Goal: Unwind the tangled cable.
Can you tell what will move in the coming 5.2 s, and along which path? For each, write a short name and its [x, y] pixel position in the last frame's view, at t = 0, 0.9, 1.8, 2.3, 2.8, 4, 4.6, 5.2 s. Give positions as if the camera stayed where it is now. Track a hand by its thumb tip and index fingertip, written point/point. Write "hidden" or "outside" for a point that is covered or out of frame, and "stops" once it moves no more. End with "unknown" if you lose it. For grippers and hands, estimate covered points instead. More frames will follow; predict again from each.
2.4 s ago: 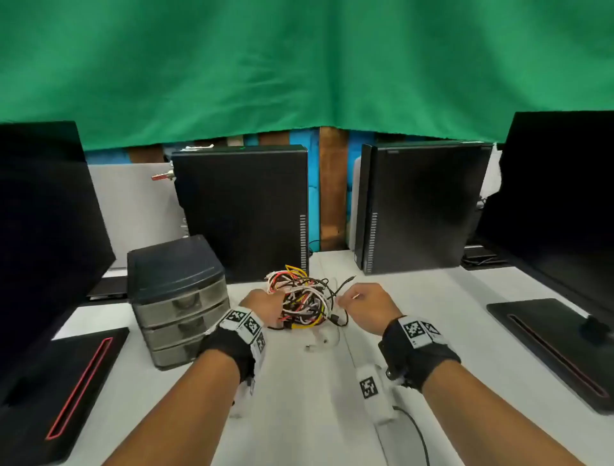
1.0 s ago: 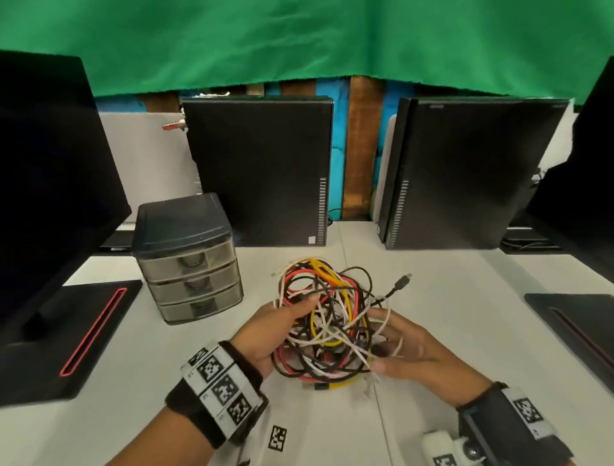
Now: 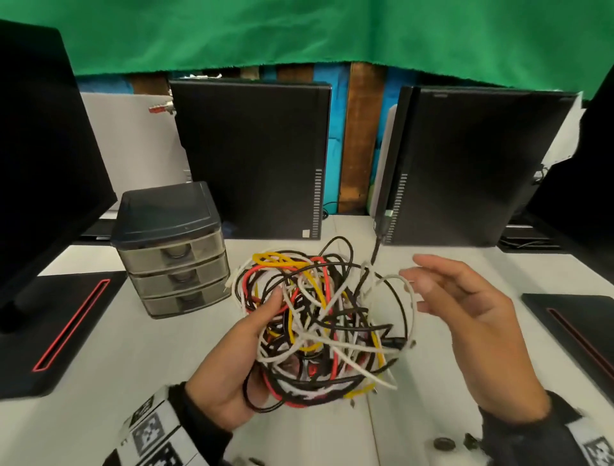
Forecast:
tangled bundle of multicolored cables: [319, 327] [299, 308] [309, 310] [314, 309] [307, 316] [295, 311] [301, 322] [292, 310]
left hand: [286, 292]/[322, 303] [279, 295]/[308, 310] [267, 291]/[274, 291] unknown
right hand: [424, 280]/[412, 263] [358, 326]/[356, 326] [374, 353]/[355, 338] [414, 296]/[405, 277] [375, 324]/[376, 327] [372, 370]/[350, 348] [366, 391]/[357, 373] [365, 351]/[361, 349]

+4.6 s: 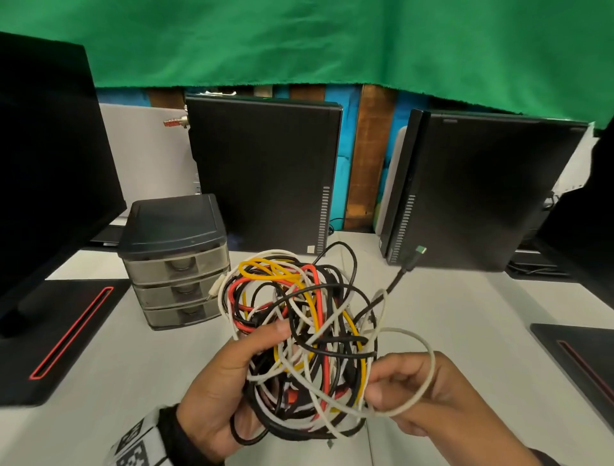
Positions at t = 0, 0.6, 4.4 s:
tangled bundle of multicolored cables: [302, 346] [293, 333] hidden
left hand: [302, 356]/[319, 314] [287, 344]/[311, 304] unknown
right hand: [366, 427]/[358, 404] [367, 383]/[363, 378] unknown

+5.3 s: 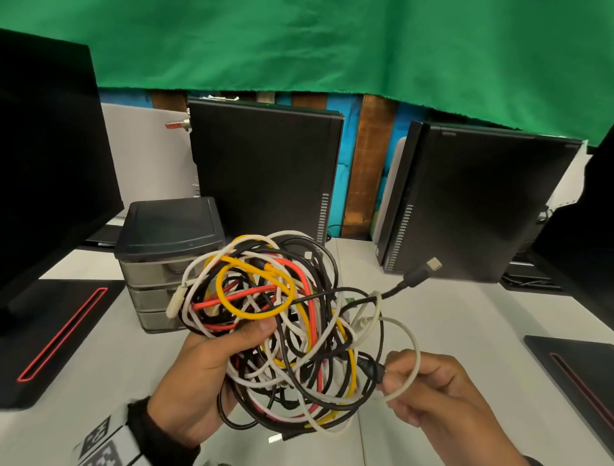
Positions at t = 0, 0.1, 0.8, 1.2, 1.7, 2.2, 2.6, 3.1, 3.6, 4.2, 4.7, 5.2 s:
tangled bundle of multicolored cables: [286, 331] [287, 331] [307, 341] [303, 347] [335, 390] [337, 410] [339, 410] [311, 398] [309, 404] [295, 408] [292, 393] [292, 393]
left hand: [278, 357]/[284, 301] [281, 354]/[287, 300] [295, 347]/[288, 292] [299, 370]/[305, 302] [336, 403]/[337, 373] [349, 419]/[351, 373] [319, 423]/[344, 375] [296, 394]/[302, 355] [302, 392]/[316, 356] [287, 377]/[299, 354] [275, 374]/[299, 339] [273, 321]/[300, 328]
right hand: [387, 404]/[382, 402] [387, 400]/[378, 402] [357, 374]/[344, 368] unknown

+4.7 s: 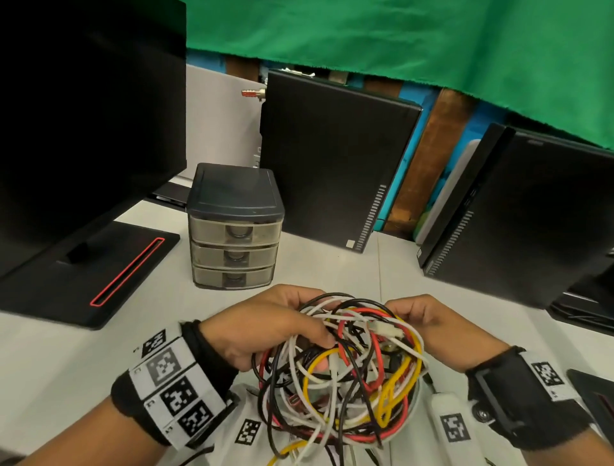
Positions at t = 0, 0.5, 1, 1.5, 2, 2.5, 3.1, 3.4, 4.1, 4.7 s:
tangled bundle of multicolored cables: [341, 370] [344, 370] [350, 367] [348, 362] [332, 341] [323, 330] [328, 335] [338, 349] [318, 339] [334, 293]
left hand: [331, 348]/[355, 321] [336, 299]/[354, 311] [355, 327]/[359, 320] [351, 318]/[354, 319] [338, 297]/[342, 300] [333, 287]/[336, 293] [337, 300]/[335, 305] [347, 310]/[351, 312] [317, 328]/[325, 308] [319, 293]/[336, 274]
right hand: [368, 325]/[360, 327] [366, 345]/[362, 336] [367, 305]/[358, 309] [380, 304]/[377, 306] [365, 275]/[362, 276] [348, 264]/[347, 264] [424, 257]/[413, 266] [361, 293]/[360, 295] [474, 256]/[478, 258] [437, 373]/[373, 343]

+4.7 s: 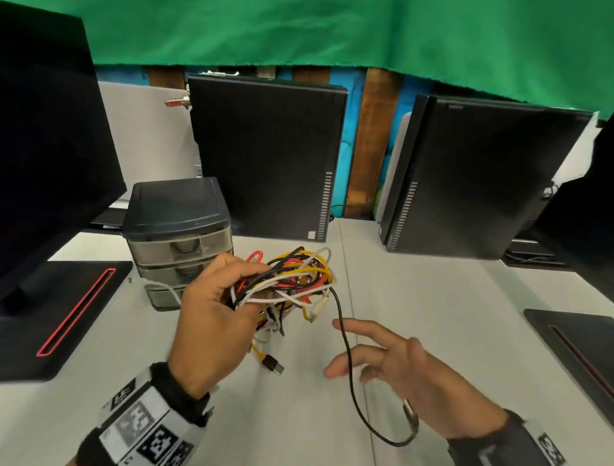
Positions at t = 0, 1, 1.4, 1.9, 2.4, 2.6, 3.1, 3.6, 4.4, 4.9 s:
tangled bundle of multicolored cables: [283, 288] [295, 285] [307, 298] [313, 326] [310, 316] [341, 312] [355, 305] [301, 303] [303, 301] [317, 286]
left hand: [271, 292]/[280, 270] [280, 302]/[296, 286] [291, 313]/[289, 238] [290, 348]/[313, 261] [318, 382]/[335, 411] [344, 395]/[356, 393] [352, 344]/[351, 305] [272, 276]/[304, 270] [277, 278]/[298, 273] [310, 299]/[314, 262]
right hand: [379, 345]/[332, 328] [359, 325]/[367, 334] [356, 341]/[354, 349] [383, 296]/[358, 350] [335, 335]/[304, 345] [365, 321]/[327, 310] [373, 323]/[355, 294] [370, 336]/[361, 331] [370, 328]/[358, 325] [383, 318]/[375, 319]

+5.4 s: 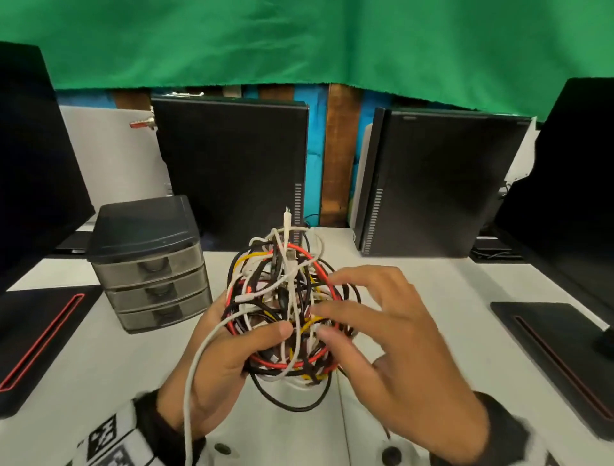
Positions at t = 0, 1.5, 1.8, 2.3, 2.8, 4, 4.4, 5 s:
tangled bundle of multicolored cables: [288, 312] [268, 357] [275, 357] [279, 354] [282, 333] [263, 296] [274, 296] [249, 309]
left hand: [293, 337]/[291, 283] [264, 356]/[264, 329] [270, 358]/[264, 330] [278, 351]/[282, 323] [282, 331]/[273, 298] [223, 276]/[236, 260] [245, 281]/[264, 276] [226, 299]/[270, 279]
right hand: [322, 331]/[309, 312] [304, 371]/[300, 366] [309, 377]/[309, 375] [291, 358]/[294, 355] [317, 316]/[314, 330] [344, 335]/[339, 339] [303, 340]/[288, 325] [284, 309]/[277, 289]

